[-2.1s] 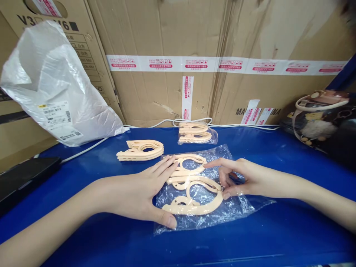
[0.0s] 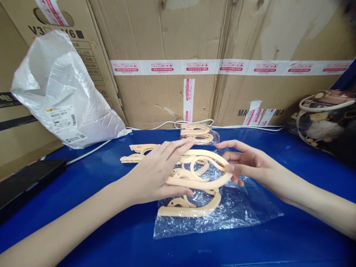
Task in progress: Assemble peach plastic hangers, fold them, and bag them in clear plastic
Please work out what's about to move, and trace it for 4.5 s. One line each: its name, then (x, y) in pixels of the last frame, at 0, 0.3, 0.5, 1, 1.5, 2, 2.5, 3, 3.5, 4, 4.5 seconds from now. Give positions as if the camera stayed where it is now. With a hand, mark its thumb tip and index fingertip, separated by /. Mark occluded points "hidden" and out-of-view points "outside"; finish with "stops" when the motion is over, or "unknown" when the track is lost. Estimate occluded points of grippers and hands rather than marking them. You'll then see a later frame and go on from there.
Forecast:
clear plastic bag: (211, 203) (211, 203) (211, 203) (211, 203) (207, 196) (213, 206) (214, 205) (213, 205) stops
peach folding hanger: (197, 168) (196, 169) (196, 168) (229, 151) (236, 163) (214, 170) (203, 171) (193, 171) stops
left hand: (195, 197)/(197, 144) (194, 194)/(196, 147) (197, 192)/(196, 149) (206, 191)/(198, 147) (195, 179)/(188, 156) (200, 186)/(193, 160) (166, 160)/(173, 165) (172, 161)/(171, 166) (169, 159)/(168, 165) (164, 154)/(167, 158) (142, 146)/(151, 139)
right hand: (224, 166)/(216, 147) (222, 167)/(213, 151) (221, 176)/(212, 146) (236, 168)/(227, 128) (245, 173)/(223, 145) (224, 183)/(214, 147) (230, 178)/(217, 151) (210, 179)/(209, 154) (207, 178)/(205, 155) (210, 176)/(205, 155) (210, 177)/(205, 156)

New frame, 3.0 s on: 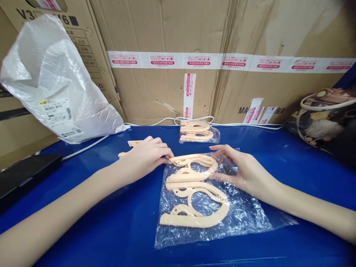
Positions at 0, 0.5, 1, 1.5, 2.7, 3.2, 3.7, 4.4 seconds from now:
peach folding hanger: (131, 147) (131, 147) (138, 148) (143, 148) (211, 172) hidden hidden (197, 204)
left hand: (172, 157)/(170, 162) (168, 155)/(167, 161) (164, 150)/(166, 155) (140, 142)/(149, 134) (213, 199)/(209, 147) (160, 215)/(179, 152) (160, 220)/(182, 162) (162, 225)/(182, 159)
right hand: (211, 176)/(210, 151) (207, 175)/(205, 152) (210, 172)/(205, 152) (210, 174)/(206, 153) (218, 198)/(213, 161) unknown

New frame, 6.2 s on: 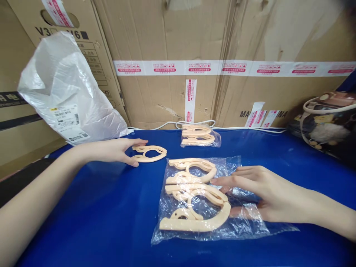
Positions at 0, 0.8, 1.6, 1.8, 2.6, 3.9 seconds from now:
clear plastic bag: (207, 200) (207, 200) (207, 200) (214, 202) (215, 205) (223, 204)
peach folding hanger: (147, 154) (213, 178) (250, 181) (258, 181) (204, 183) hidden
left hand: (141, 162)/(147, 142) (197, 193)/(206, 157) (194, 186)/(190, 145) (196, 191)/(197, 157) (201, 203)/(205, 164) (239, 213)/(228, 175)

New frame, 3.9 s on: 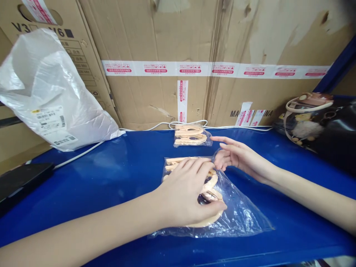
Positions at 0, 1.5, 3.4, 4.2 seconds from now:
clear plastic bag: (214, 200) (189, 182) (190, 133) (192, 134)
left hand: (226, 207)/(217, 172) (217, 250)/(221, 218) (185, 130)/(184, 130) (180, 134)/(177, 134)
right hand: (220, 147)/(209, 139) (197, 161)/(202, 160) unknown

